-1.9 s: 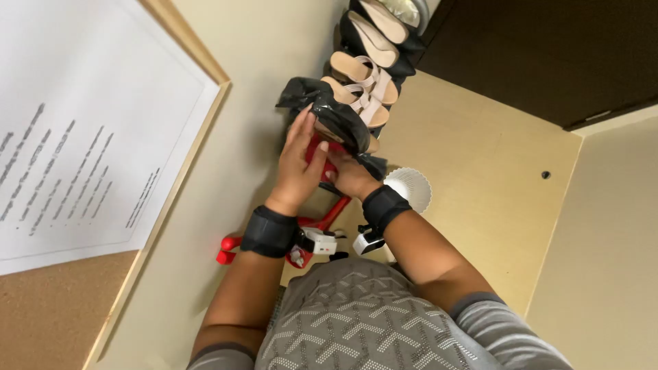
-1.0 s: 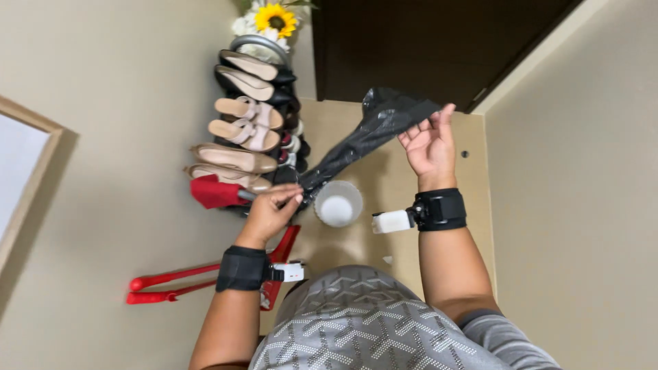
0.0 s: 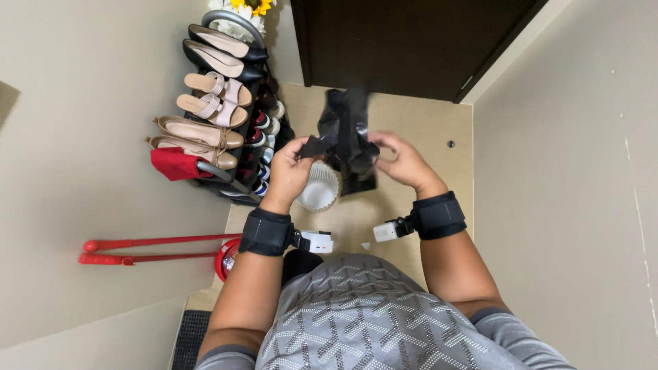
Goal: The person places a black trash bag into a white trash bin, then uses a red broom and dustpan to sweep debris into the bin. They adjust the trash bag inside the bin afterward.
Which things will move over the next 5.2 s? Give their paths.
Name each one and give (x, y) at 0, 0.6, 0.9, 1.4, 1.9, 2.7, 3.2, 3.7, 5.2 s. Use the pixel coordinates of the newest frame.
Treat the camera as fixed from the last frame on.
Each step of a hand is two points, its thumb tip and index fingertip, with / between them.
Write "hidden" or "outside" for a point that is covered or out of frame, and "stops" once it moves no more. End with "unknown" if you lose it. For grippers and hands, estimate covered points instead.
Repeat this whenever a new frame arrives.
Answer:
black trash bag: (347, 136) (336, 183) (330, 187) (331, 181) (326, 175) (355, 163) (364, 168) (363, 177) (329, 207)
left hand: (315, 153)/(318, 140) (319, 170)/(321, 171) (312, 170)/(313, 172) (297, 172)/(297, 178) (278, 170)/(282, 169) (302, 177)/(276, 145) (339, 180)/(318, 148) (296, 180)/(297, 178) (326, 192)/(321, 182)
right hand: (372, 163)/(364, 146) (353, 164)/(359, 127) (356, 170)/(360, 162) (364, 168)/(368, 162) (377, 162)/(377, 154) (397, 150)/(397, 144) (387, 165)/(384, 161) (422, 158)/(420, 144) (345, 206)/(340, 170)

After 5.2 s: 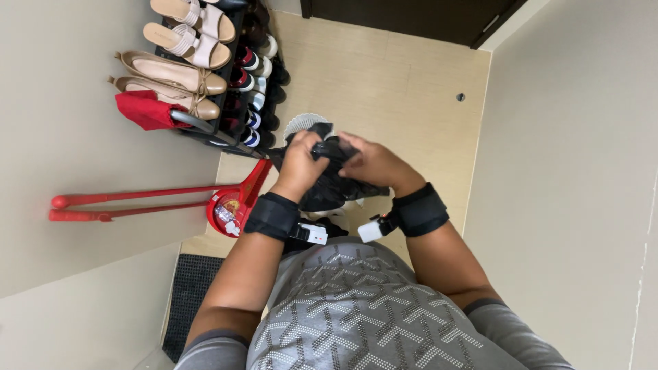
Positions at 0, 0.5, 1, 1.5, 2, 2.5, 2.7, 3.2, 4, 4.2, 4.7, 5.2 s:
black trash bag: (327, 175) (347, 178) (345, 163) (345, 167) (338, 162) (344, 175) (347, 173) (339, 142) (334, 157) (332, 154) (316, 153) (312, 162)
left hand: (324, 158)/(320, 147) (320, 173)/(307, 141) (280, 174)/(274, 165) (268, 158)/(266, 151) (271, 161)/(257, 156) (272, 183)/(261, 174) (257, 180)/(250, 177) (243, 155)/(245, 147) (214, 151)/(226, 147) (216, 143)/(233, 133) (312, 134)/(314, 123) (313, 168)/(305, 136)
right hand: (345, 174)/(340, 135) (350, 153)/(353, 153) (374, 130)/(379, 129) (385, 130)/(390, 129) (397, 146)/(398, 125) (407, 133)/(409, 140) (414, 128)/(411, 133) (426, 127)/(416, 131) (446, 133)/(445, 125) (450, 130)/(448, 124) (367, 150)/(369, 130) (337, 140)/(336, 139)

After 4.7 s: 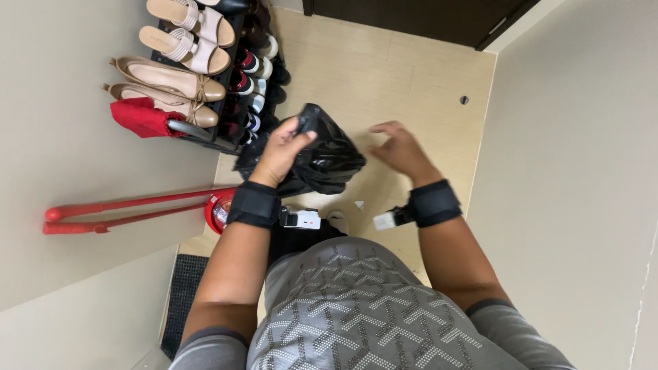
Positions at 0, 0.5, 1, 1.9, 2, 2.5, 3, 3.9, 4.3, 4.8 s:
black trash bag: (317, 154) (312, 164) (333, 151) (352, 174) (352, 178) (342, 185) (335, 190) (347, 180) (357, 180) (357, 179)
left hand: (313, 136)/(316, 124) (313, 169)/(306, 137) (294, 170)/(276, 152) (311, 171)/(313, 167) (307, 171)/(313, 170) (277, 170)/(285, 170) (269, 175)/(262, 163) (274, 180)/(257, 172) (284, 172)/(277, 168) (277, 166)/(280, 164)
right hand: (368, 152)/(372, 132) (339, 141)/(337, 140) (369, 132)/(369, 135) (407, 155)/(404, 159) (407, 157)/(405, 160) (426, 156)/(423, 163) (415, 171)/(429, 160) (444, 157)/(450, 153) (449, 159)/(452, 152) (445, 167)/(441, 160)

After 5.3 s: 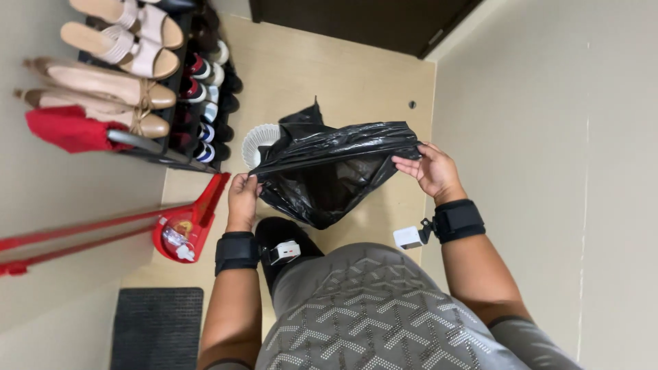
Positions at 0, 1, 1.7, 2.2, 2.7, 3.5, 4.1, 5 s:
black trash bag: (331, 166) (342, 148) (338, 134) (344, 138) (341, 155) (288, 166) (309, 166) (324, 164)
left hand: (253, 175)/(256, 176) (270, 145)/(250, 137) (253, 140)/(241, 135) (245, 140)/(235, 131) (257, 142)/(260, 140) (262, 160)/(269, 160) (243, 167)/(245, 164) (325, 174)/(326, 163)
right hand: (420, 145)/(414, 144) (414, 162)/(430, 154) (432, 143)/(439, 142) (441, 138)/(444, 138) (435, 134)/(438, 137) (311, 184)/(300, 177) (325, 186)/(309, 173) (351, 180)/(347, 152)

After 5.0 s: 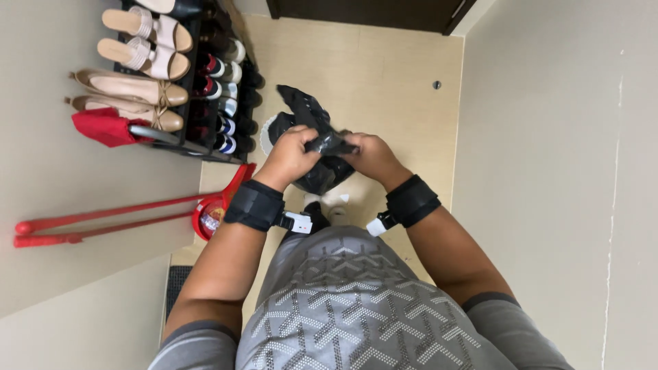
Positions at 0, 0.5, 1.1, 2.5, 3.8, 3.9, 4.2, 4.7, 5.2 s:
black trash bag: (317, 142) (334, 161) (334, 144) (268, 120) (289, 149) (290, 151) (289, 162) (287, 149) (293, 151)
left hand: (317, 152)/(318, 141) (293, 164)/(289, 142) (309, 189)/(285, 137) (229, 143)/(227, 137) (265, 156)/(243, 141) (266, 159)/(245, 146) (256, 157)/(244, 150) (255, 152)/(250, 154) (265, 158)/(258, 160)
right hand: (343, 158)/(339, 132) (357, 143)/(356, 145) (355, 124)/(345, 124) (323, 128)/(321, 127) (303, 176)/(306, 169) (295, 177)/(298, 167) (306, 181)/(319, 174) (292, 144)/(301, 146) (287, 151)/(292, 154)

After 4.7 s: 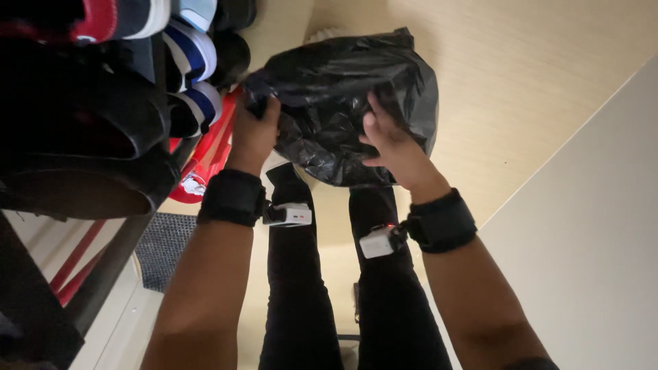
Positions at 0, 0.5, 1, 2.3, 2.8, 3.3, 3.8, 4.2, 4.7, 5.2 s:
black trash bag: (344, 105) (348, 91) (335, 90) (358, 95) (357, 97) (356, 92) (351, 83) (347, 74) (365, 82) (360, 85)
left hand: (277, 99)/(263, 92) (297, 111)/(277, 100) (298, 134)/(234, 91) (373, 163)/(349, 121) (366, 165)/(340, 134) (361, 171)/(344, 128) (356, 162)/(336, 139) (296, 91)/(266, 54) (286, 98)/(276, 91) (319, 142)/(295, 119)
right hand: (369, 121)/(373, 101) (336, 91)/(338, 83) (361, 105)/(362, 89) (356, 133)/(362, 148) (382, 127)/(376, 109) (406, 134)/(410, 100) (428, 118)/(430, 110) (415, 109)/(453, 70) (455, 91)/(465, 91) (419, 138)/(426, 125)

